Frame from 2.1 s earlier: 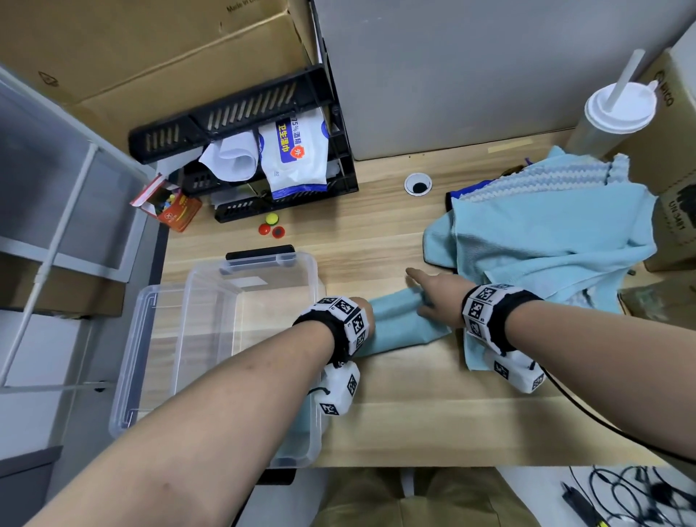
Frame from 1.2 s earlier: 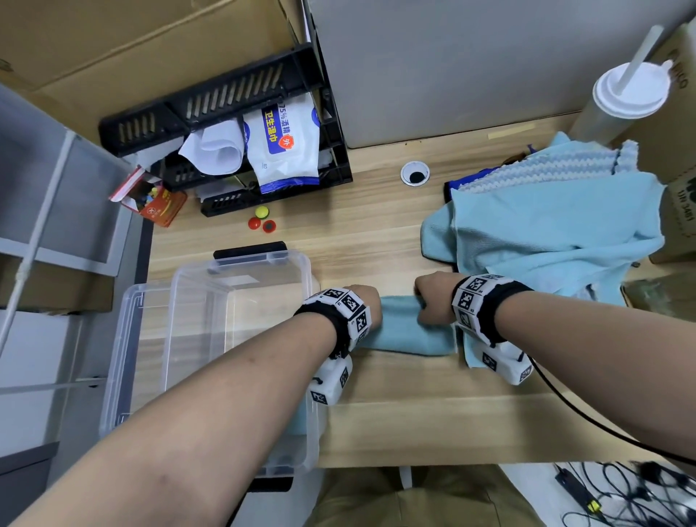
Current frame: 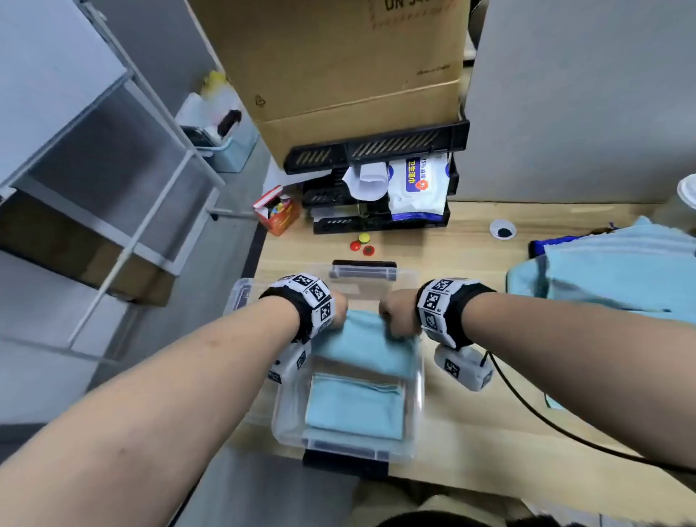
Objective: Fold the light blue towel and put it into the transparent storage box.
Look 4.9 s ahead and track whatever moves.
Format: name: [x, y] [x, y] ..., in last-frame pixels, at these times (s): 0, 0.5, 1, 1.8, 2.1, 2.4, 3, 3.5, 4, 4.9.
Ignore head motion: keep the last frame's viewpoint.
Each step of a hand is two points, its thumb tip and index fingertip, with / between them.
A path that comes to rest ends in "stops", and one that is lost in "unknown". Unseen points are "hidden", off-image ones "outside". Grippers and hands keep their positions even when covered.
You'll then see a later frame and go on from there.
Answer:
light blue towel: [365, 344] [361, 365] [366, 367] [361, 361] stops
light blue towel: [625, 280] [625, 280] [625, 280] [625, 280] [625, 280] [581, 324] [563, 313] [534, 232] [493, 235] [491, 246]
left hand: [335, 318]/[333, 318] [326, 342]/[333, 336] [336, 335]/[333, 334] [424, 238]/[421, 236] [510, 256]/[511, 258] [521, 276]/[516, 282] [584, 296]/[570, 249] [573, 173]/[578, 163] [548, 124]/[543, 132] [457, 164]/[464, 147]
right hand: [395, 327]/[397, 329] [404, 356]/[397, 343] [401, 359]/[391, 346] [492, 230]/[478, 228] [639, 277]/[629, 266] [630, 307]/[624, 295] [593, 234]/[603, 252] [568, 152]/[570, 182] [539, 220]/[551, 195] [570, 200]/[584, 195]

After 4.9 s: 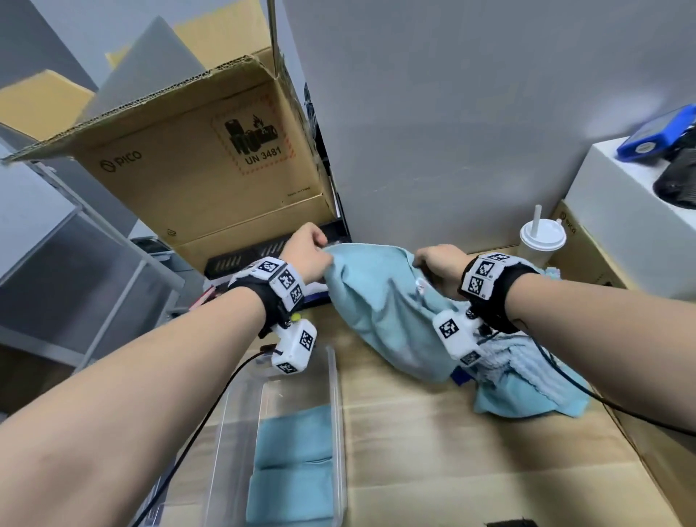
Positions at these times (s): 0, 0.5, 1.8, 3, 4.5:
light blue towel: [389, 308] [395, 292] [384, 274] [386, 275] [407, 278]
left hand: [323, 258]/[325, 245] [404, 272]/[380, 276] [331, 241]/[340, 247] [375, 246]/[369, 221] [364, 210]/[363, 218]
right hand: [414, 269]/[418, 265] [422, 257]/[408, 248] [401, 218]/[409, 221] [373, 225]/[370, 195] [381, 225]/[382, 223]

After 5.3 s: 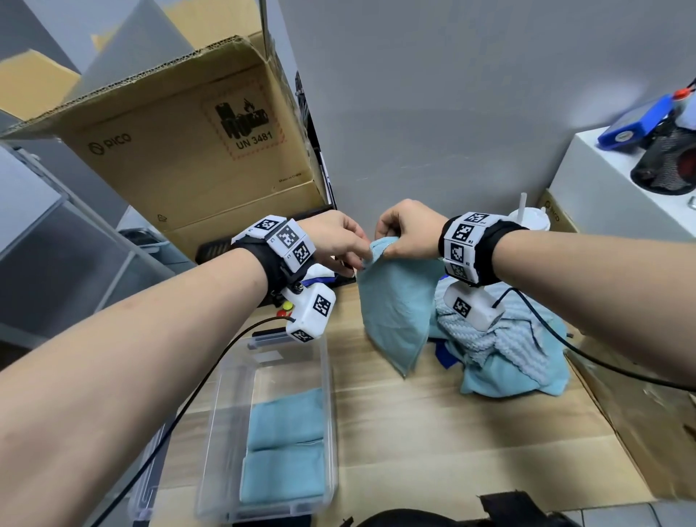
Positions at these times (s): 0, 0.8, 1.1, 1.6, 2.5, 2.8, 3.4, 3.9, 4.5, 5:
light blue towel: [396, 304] [390, 299] [381, 284] [378, 275] [367, 288] [386, 362] [405, 400] [407, 396] [401, 392] [400, 381]
left hand: [366, 261]/[368, 256] [344, 244]/[348, 243] [326, 244]/[330, 243] [317, 239]/[322, 250] [320, 283]/[326, 256] [341, 390]/[338, 379] [358, 373]/[361, 375] [357, 358]/[357, 355] [384, 429]/[376, 415] [380, 425]/[384, 407]
right hand: [377, 254]/[380, 249] [396, 266]/[403, 251] [411, 244]/[404, 227] [404, 228]/[413, 230] [419, 247]/[403, 243] [435, 351]/[418, 348] [441, 364]/[430, 364] [432, 342]/[423, 337] [425, 440]/[414, 405] [424, 411]/[417, 402]

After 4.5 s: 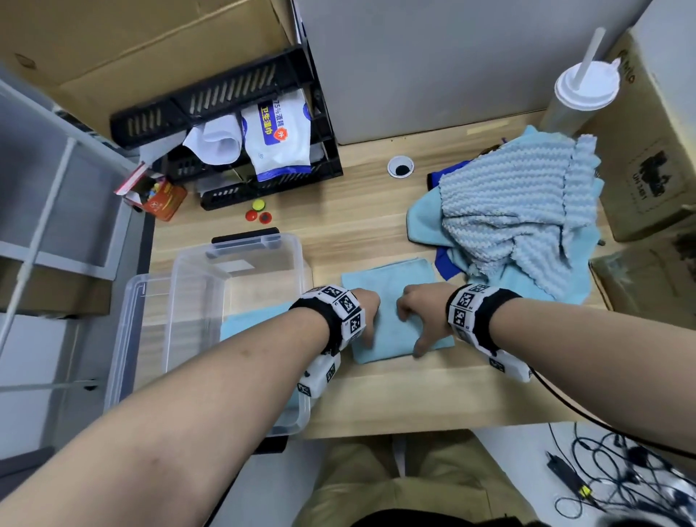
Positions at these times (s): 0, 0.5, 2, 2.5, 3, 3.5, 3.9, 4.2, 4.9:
light blue towel: [391, 308] [391, 294] [404, 302] [403, 305] [396, 308] [378, 272] [243, 250] [236, 286] [256, 286]
left hand: [370, 346]/[361, 331] [366, 341]/[371, 320] [382, 299]/[379, 290] [375, 285]/[379, 278] [367, 278]/[363, 280] [360, 239]/[363, 242] [192, 223]/[202, 225] [196, 266]/[210, 264] [222, 265]/[237, 265]
right hand: [416, 358]/[405, 320] [417, 326]/[409, 317] [417, 285]/[417, 282] [421, 283]/[418, 279] [411, 312]/[418, 294] [399, 281]/[396, 263] [256, 240]/[266, 232] [251, 280]/[256, 265] [279, 287]/[277, 282]

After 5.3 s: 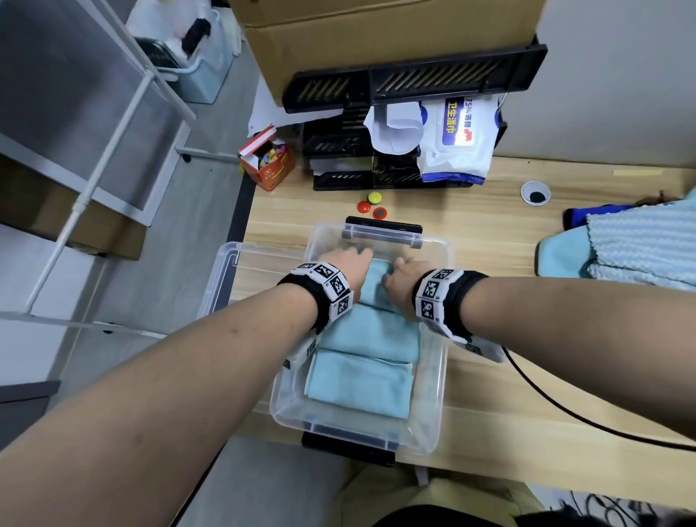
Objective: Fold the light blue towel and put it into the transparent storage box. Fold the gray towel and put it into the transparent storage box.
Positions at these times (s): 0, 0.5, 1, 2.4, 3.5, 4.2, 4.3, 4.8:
light blue towel: [374, 285] [380, 280] [401, 291] stops
gray zigzag-striped towel: [647, 244] [647, 244] [647, 244] [579, 234] [513, 210] [535, 216] [535, 218] [540, 206]
left hand: [349, 288]/[360, 263] [337, 303]/[336, 302] [394, 253]/[386, 257] [692, 233]/[669, 219] [554, 161]/[533, 157] [662, 134]/[630, 174] [668, 128]/[635, 166] [675, 198]/[637, 179]
right hand: [411, 307]/[400, 284] [423, 324]/[407, 298] [424, 261]/[426, 260] [684, 232]/[679, 216] [653, 227]/[658, 228] [624, 170]/[614, 178] [640, 162]/[628, 178] [649, 154]/[637, 179]

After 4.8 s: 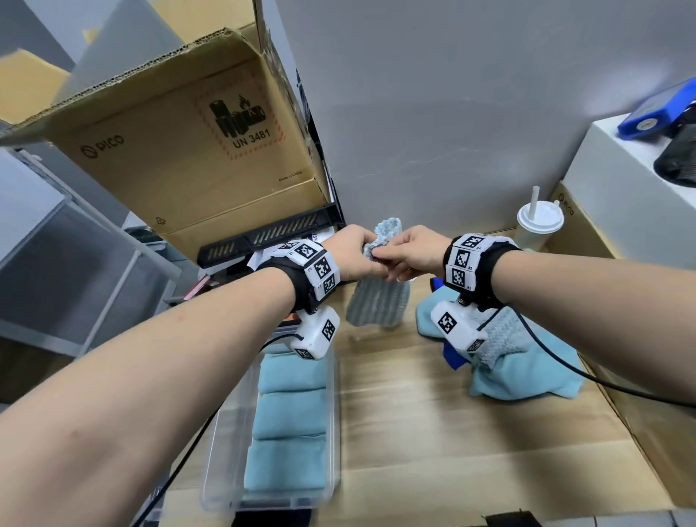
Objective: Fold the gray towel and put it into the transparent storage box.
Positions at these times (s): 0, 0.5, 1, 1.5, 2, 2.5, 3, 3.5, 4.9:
gray zigzag-striped towel: [381, 286] [375, 305] [367, 308] [371, 282] [374, 277] [380, 311] [402, 391] [403, 380] [410, 381]
left hand: [390, 273]/[376, 266] [356, 273]/[363, 277] [350, 279]/[358, 282] [343, 266]/[326, 263] [345, 262]/[326, 253] [350, 321]/[345, 310] [368, 405]/[371, 395] [358, 360]/[362, 339] [390, 388]/[387, 391]
right hand: [370, 253]/[376, 266] [399, 278]/[384, 260] [394, 288]/[383, 268] [399, 240]/[406, 238] [403, 226]/[393, 219] [420, 296]/[408, 288] [433, 379]/[424, 372] [422, 340]/[411, 330] [422, 369]/[422, 373]

